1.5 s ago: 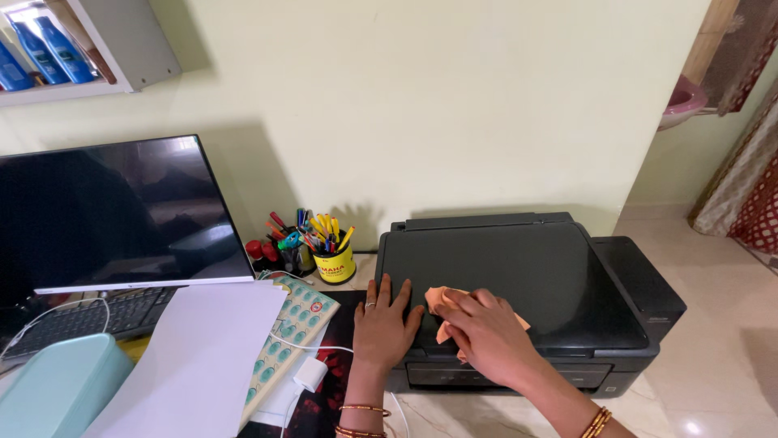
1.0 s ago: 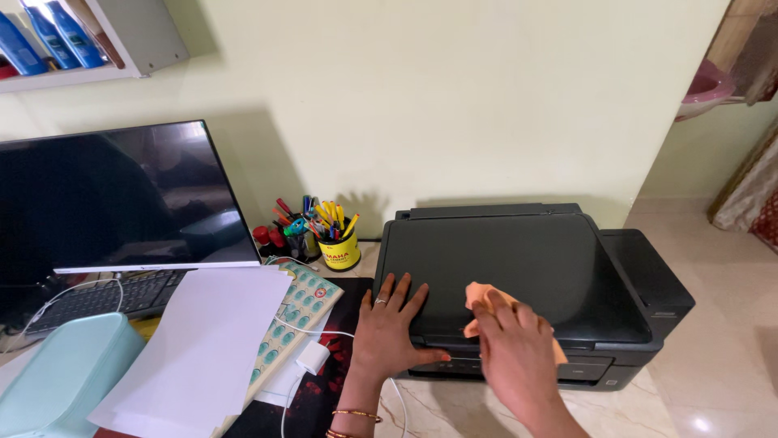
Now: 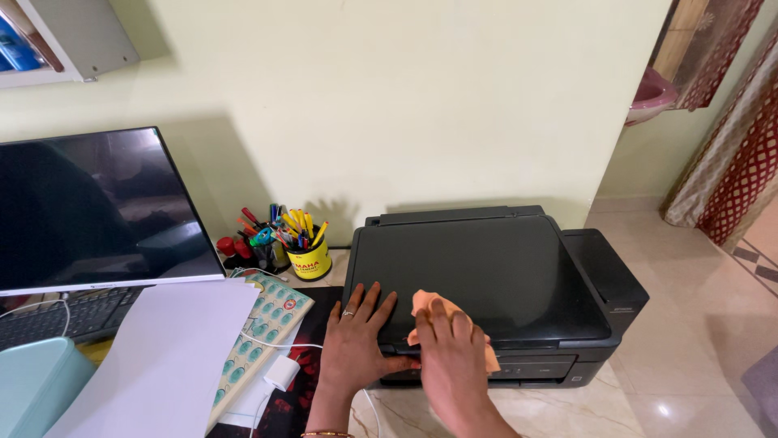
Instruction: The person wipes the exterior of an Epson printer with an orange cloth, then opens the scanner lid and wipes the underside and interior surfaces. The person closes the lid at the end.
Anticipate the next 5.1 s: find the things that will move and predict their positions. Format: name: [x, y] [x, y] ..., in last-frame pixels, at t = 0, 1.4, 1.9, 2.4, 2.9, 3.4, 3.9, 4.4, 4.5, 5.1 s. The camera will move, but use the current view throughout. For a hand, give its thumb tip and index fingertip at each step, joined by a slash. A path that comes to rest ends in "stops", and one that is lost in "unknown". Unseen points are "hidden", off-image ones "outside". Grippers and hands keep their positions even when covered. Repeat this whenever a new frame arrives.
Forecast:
orange cloth: [440, 311] [384, 266] [376, 232] [372, 248] [367, 255] [394, 223] [427, 224] [425, 309] [441, 317] [444, 325]
left hand: [417, 366]/[392, 290] [412, 369]/[379, 283] [413, 364]/[380, 287] [415, 368]/[378, 289] [416, 370]/[379, 287] [417, 371]/[379, 289] [394, 316]/[376, 283] [397, 313]/[378, 280] [397, 313]/[379, 279] [392, 309]/[379, 279]
right hand: [430, 353]/[425, 308] [388, 273]/[377, 259] [378, 238]/[372, 230] [381, 255]/[368, 249] [378, 260]/[363, 257] [399, 231]/[393, 223] [431, 238]/[424, 224] [440, 337]/[416, 308] [458, 354]/[430, 317] [436, 369]/[428, 325]

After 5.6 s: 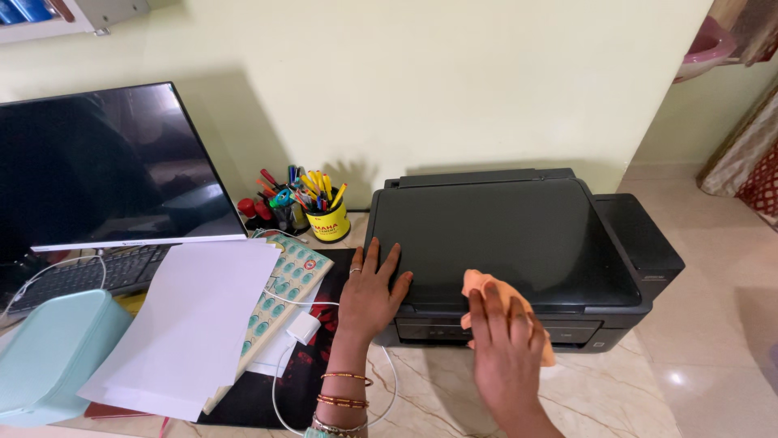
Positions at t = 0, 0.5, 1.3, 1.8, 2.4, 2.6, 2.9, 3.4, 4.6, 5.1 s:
orange cloth: [496, 294] [472, 296] [499, 296] [473, 298] [580, 292] [594, 290] [602, 278] [581, 230] [553, 184] [510, 185]
left hand: [409, 275]/[396, 245] [409, 276]/[395, 246] [410, 277]/[396, 247] [409, 277]/[395, 247] [408, 276]/[396, 246] [408, 277]/[395, 247] [406, 279]/[394, 248] [405, 286]/[392, 251] [392, 289]/[378, 264] [393, 289]/[377, 266]
right hand: [476, 332]/[480, 291] [456, 344]/[456, 294] [471, 344]/[477, 291] [458, 349]/[456, 295] [566, 337]/[569, 292] [583, 330]/[588, 292] [593, 301]/[595, 272] [577, 243]/[576, 227] [553, 186]/[549, 177] [508, 190]/[506, 181]

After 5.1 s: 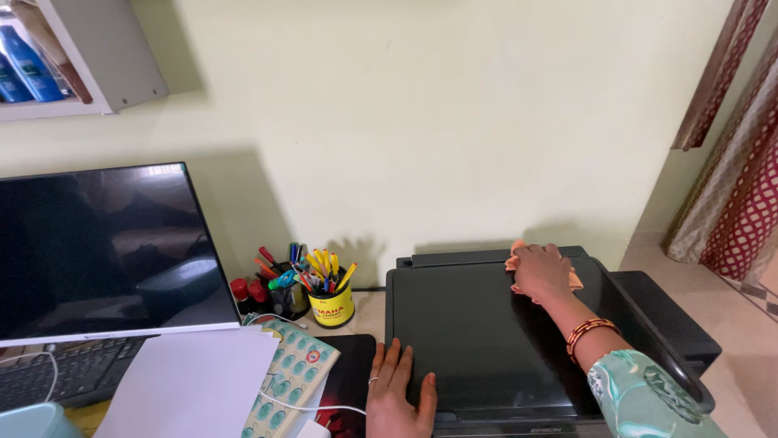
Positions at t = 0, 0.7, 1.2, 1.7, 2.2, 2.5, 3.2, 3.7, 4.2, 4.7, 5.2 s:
orange cloth: [523, 260] [420, 269] [407, 263] [406, 267] [404, 282] [410, 305] [489, 384] [626, 390] [703, 383] [704, 409] outside
left hand: [426, 378]/[405, 351] [429, 377]/[408, 350] [429, 376]/[408, 349] [426, 376]/[406, 348] [425, 372]/[406, 347] [422, 365]/[395, 340] [437, 376]/[398, 335] [491, 408]/[456, 367] [512, 416]/[483, 373] [510, 415]/[484, 373] [513, 409]/[487, 370]
right hand: [522, 266]/[517, 256] [423, 274]/[416, 266] [418, 280]/[404, 264] [416, 281]/[402, 270] [412, 294]/[398, 288] [417, 323]/[400, 311] [470, 431]/[440, 399] [590, 433]/[569, 385] [658, 416]/[648, 375] [658, 432]/[664, 401] outside

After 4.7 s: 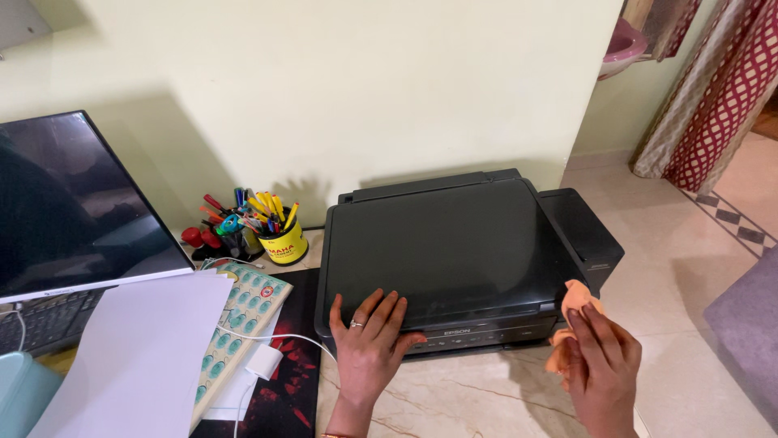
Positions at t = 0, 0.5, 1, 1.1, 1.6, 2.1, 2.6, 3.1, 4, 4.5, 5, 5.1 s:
orange cloth: [575, 314] [526, 358] [522, 394] [522, 394] [522, 394] [522, 394] [522, 394] [522, 394] [347, 245] [355, 207] [359, 211] [361, 213]
black printer scanner lid: [441, 252] [452, 251] [447, 246] [449, 245] [450, 226] [453, 201] [448, 165] [454, 172] [464, 168] stops
left hand: [425, 337]/[401, 303] [425, 332]/[401, 299] [424, 323]/[399, 291] [422, 322]/[399, 290] [417, 278]/[406, 249] [397, 210]/[396, 174] [357, 169]/[380, 141] [369, 181]/[383, 154] [378, 179]/[382, 149] stops
right hand: [566, 339]/[571, 311] [526, 379]/[531, 350] [507, 338]/[507, 309] [509, 317]/[502, 291] [523, 263]/[503, 237] [512, 195]/[493, 165] [500, 147]/[484, 121] [518, 377]/[524, 345] [381, 279]/[354, 252] [372, 233]/[350, 200] [355, 238]/[335, 203] [360, 242]/[338, 206]

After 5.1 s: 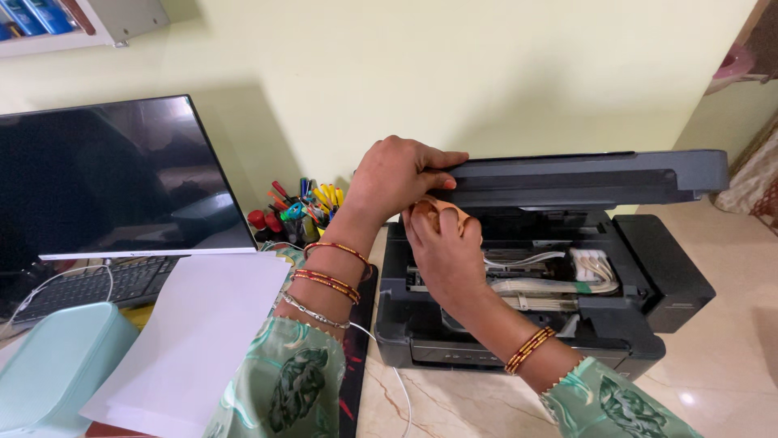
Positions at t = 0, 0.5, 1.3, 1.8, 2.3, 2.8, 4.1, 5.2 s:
orange cloth: [440, 213] [433, 209] [408, 223] [402, 220] [412, 212] [424, 219] [420, 206] [486, 212]
left hand: [455, 182]/[461, 156] [452, 180]/[460, 158] [456, 183]/[464, 154] [451, 185]/[462, 151] [395, 203]/[400, 160] [385, 181]/[390, 171] [398, 189]/[384, 174] [395, 188]/[380, 178]
right hand: [425, 241]/[409, 204] [431, 246]/[423, 202] [393, 247]/[383, 213] [375, 253]/[369, 231] [399, 244]/[376, 216] [431, 246]/[422, 215] [414, 243]/[404, 205] [481, 241]/[478, 201]

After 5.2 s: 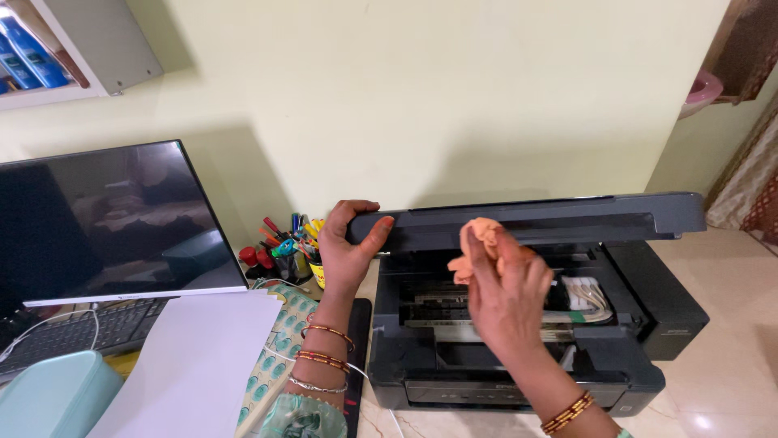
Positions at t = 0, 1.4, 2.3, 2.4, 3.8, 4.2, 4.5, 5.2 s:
orange cloth: [478, 246] [425, 232] [603, 231] [604, 236] [552, 256] [558, 257] [562, 257] [606, 255]
left hand: [389, 221]/[374, 212] [353, 205]/[372, 209] [347, 202]/[364, 212] stops
right hand: [475, 271]/[470, 233] [423, 270]/[409, 216] [591, 265]/[608, 213] [587, 272]/[612, 223] [553, 283]/[574, 240] [555, 285]/[572, 241] [562, 286]/[583, 241] [596, 273]/[636, 231]

